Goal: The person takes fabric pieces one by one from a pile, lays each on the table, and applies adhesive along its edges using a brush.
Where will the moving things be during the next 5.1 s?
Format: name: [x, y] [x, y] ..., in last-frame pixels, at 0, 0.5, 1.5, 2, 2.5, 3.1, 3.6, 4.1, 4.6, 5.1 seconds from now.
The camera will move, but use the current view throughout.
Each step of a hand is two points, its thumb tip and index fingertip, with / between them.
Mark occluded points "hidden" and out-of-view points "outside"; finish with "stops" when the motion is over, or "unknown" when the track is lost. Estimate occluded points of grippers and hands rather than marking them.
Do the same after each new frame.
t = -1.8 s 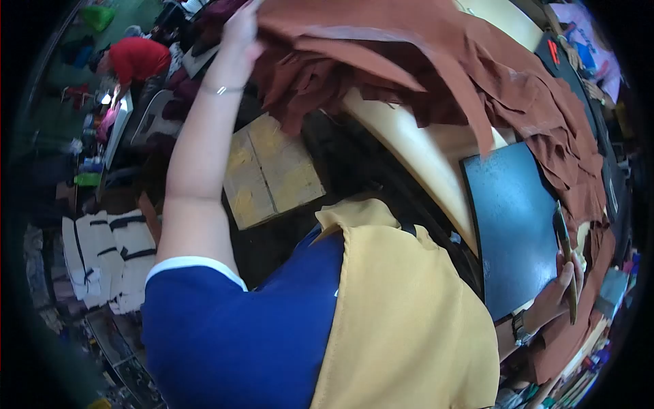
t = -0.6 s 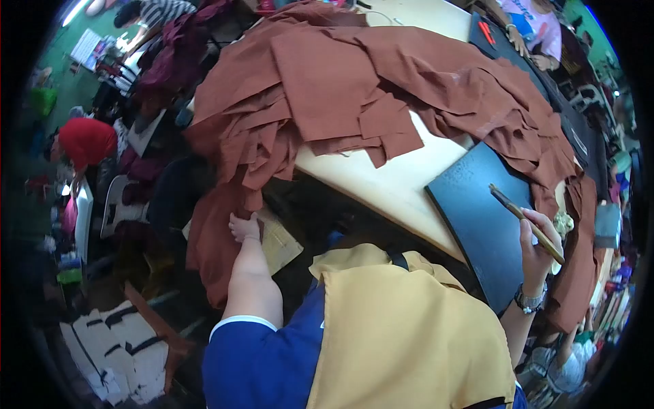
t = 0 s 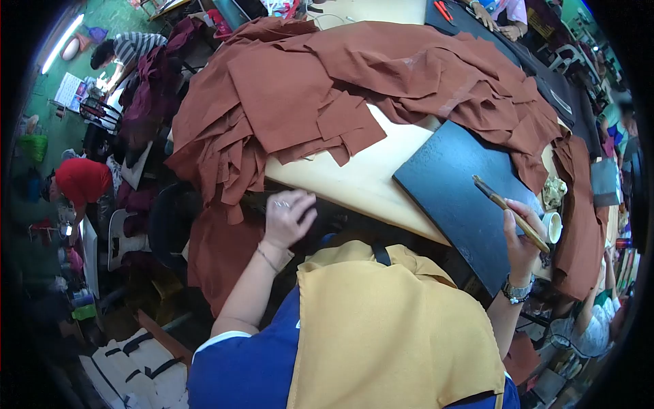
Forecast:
wooden-handled glue brush: [511, 214] [528, 261] [550, 271] [540, 260] [576, 250] [593, 282] [577, 367] [540, 316] [541, 285] [565, 240]
rust-brown fabric piece: [281, 97] [299, 76] [445, 190] [435, 181] [481, 210] [502, 270] [501, 318] [465, 265] [466, 225] [467, 220]
left hand: [313, 212]/[312, 200] [246, 72]/[252, 73] [457, 155]/[449, 140] [469, 133]/[457, 118] [487, 219]/[500, 221] [494, 245]/[501, 263] [490, 286]/[492, 283] [400, 226]/[403, 209] [466, 177]/[477, 152] [466, 216]/[483, 183]
right hand: [508, 211]/[510, 202] [527, 260]/[530, 254] [541, 259]/[549, 260] [525, 251]/[537, 253] [538, 258]/[568, 254] [581, 268]/[594, 278] [576, 341]/[580, 359] [528, 304]/[534, 315] [528, 278]/[534, 283] [563, 235]/[565, 234]

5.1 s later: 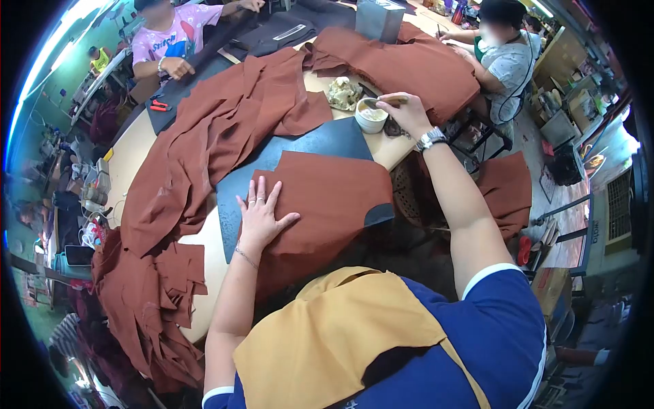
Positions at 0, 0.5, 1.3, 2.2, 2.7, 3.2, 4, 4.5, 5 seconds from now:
wooden-handled glue brush: [387, 103] [390, 115] [407, 232] [395, 229] [430, 216] [389, 103] [384, 230] [388, 234] [344, 244]
rust-brown fabric piece: [317, 204] [305, 212] hidden [321, 205] [320, 196] [315, 191] [324, 191] hidden hidden
right hand: [379, 105]/[382, 101] [393, 120]/[395, 114] [405, 235]/[407, 231] [391, 234]/[390, 228] [422, 214]/[423, 208] [382, 108]/[385, 104] [381, 236]/[382, 227] [384, 237]/[385, 229] [341, 249]/[340, 241]

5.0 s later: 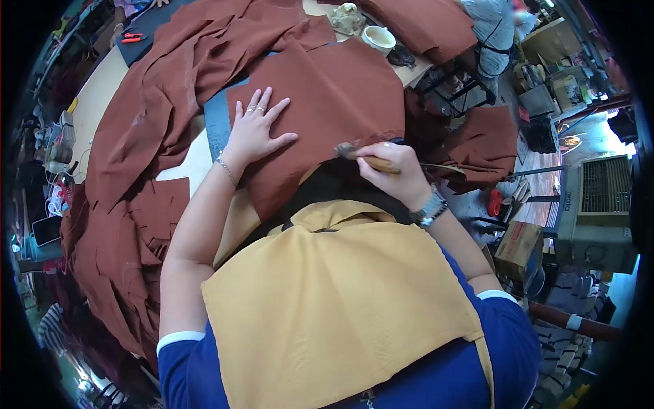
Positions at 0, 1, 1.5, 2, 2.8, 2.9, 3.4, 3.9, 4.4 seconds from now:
wooden-handled glue brush: [368, 158] [333, 169] [342, 167] [347, 147] [272, 106] [277, 100] [330, 86] [454, 74] [516, 112]
rust-brown fabric piece: hidden [325, 110] [325, 111] [305, 97] [212, 357] [244, 365] [236, 341] [236, 341] hidden
rust-brown fabric piece: hidden hidden hidden hidden [102, 304] [102, 304] [102, 304] [88, 91] [269, 51]
right hand: [364, 163]/[363, 155] [331, 176]/[328, 168] [341, 172]/[335, 164] [351, 145]/[343, 140] [275, 104]/[262, 101] [279, 101]/[264, 96] [333, 87]/[323, 80] [456, 72]/[444, 60] [522, 94]/[509, 87]

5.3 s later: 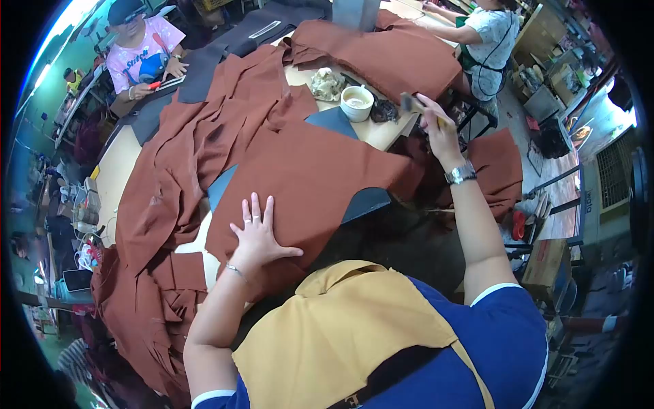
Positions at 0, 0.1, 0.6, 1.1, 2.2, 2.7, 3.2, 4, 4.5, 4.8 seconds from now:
wooden-handled glue brush: [424, 110] [406, 99] [374, 81] [402, 150] [399, 209] [415, 209] [383, 223] [385, 91] [380, 100] [384, 155]
rust-brown fabric piece: [296, 189] [298, 196] [299, 200] [303, 206] [313, 200] [316, 195] [314, 188] [310, 176] [305, 182] [304, 184]
left hand: [299, 253]/[270, 199] [301, 258]/[272, 208] [294, 272]/[287, 242] [289, 231]/[275, 198] [315, 209]/[306, 175] [321, 193]/[321, 159] unknown
right hand: [419, 110]/[418, 101] [398, 98]/[397, 91] [366, 81]/[370, 84] [396, 155]/[394, 150] [395, 212]/[394, 205] [412, 214]/[411, 205] [380, 229]/[380, 221] [379, 90]/[383, 89] [376, 100]/[380, 97] [380, 156]/[378, 153]

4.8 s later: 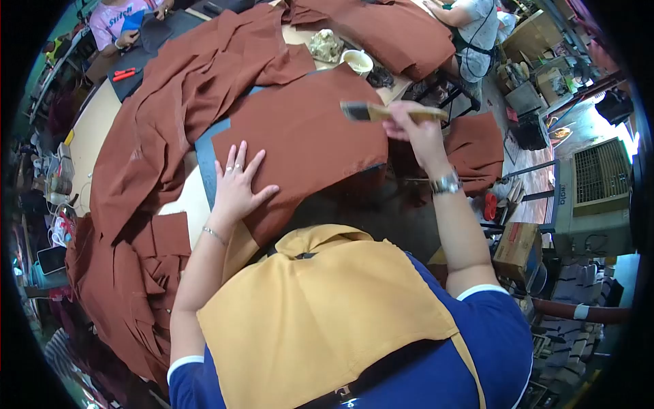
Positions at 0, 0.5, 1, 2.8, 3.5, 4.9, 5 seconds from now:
wooden-handled glue brush: [393, 112] [357, 186] [355, 192] [355, 104] [244, 143] [489, 119] [491, 122]
rust-brown fabric piece: [301, 138] [302, 142] [300, 141] [260, 160] [215, 388] hidden hidden
rust-brown fabric piece: hidden hidden hidden [126, 320] [126, 320] [185, 83] [203, 54]
left hand: [273, 189]/[261, 152] [276, 183]/[265, 144] [277, 181]/[266, 143] [176, 156]/[176, 156] outside [75, 104]/[95, 69] [87, 100]/[102, 70]
right hand: [390, 112]/[386, 111] [354, 191]/[352, 180] [354, 194]/[351, 188] [364, 105]/[354, 97] [246, 139]/[234, 137] [487, 115]/[476, 99] [486, 112]/[478, 103]

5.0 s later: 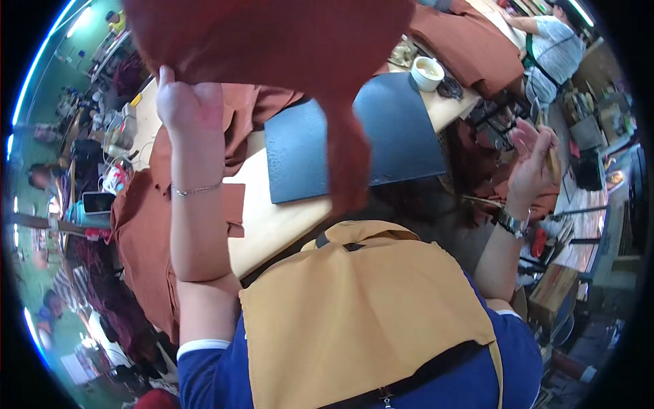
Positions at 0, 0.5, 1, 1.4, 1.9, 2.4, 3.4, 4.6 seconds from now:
wooden-handled glue brush: [548, 145] [442, 114] [484, 132] [484, 75] [453, 59] [480, 135] [460, 173] [447, 182]
rust-brown fabric piece: [281, 41] [284, 169] [348, 152] [364, 140] [354, 147] [359, 150] [370, 156] [386, 135]
left hand: [165, 65]/[181, 41] [286, 236]/[292, 228] [318, 176]/[310, 140] [358, 154]/[345, 119] [345, 182]/[330, 145] unknown
right hand: [545, 134]/[538, 124] [416, 127]/[428, 114] [467, 140]/[472, 139] [480, 73]/[479, 70] [447, 59]/[449, 62] [479, 133]/[473, 130] [458, 179]/[458, 173] [442, 185]/[445, 177]

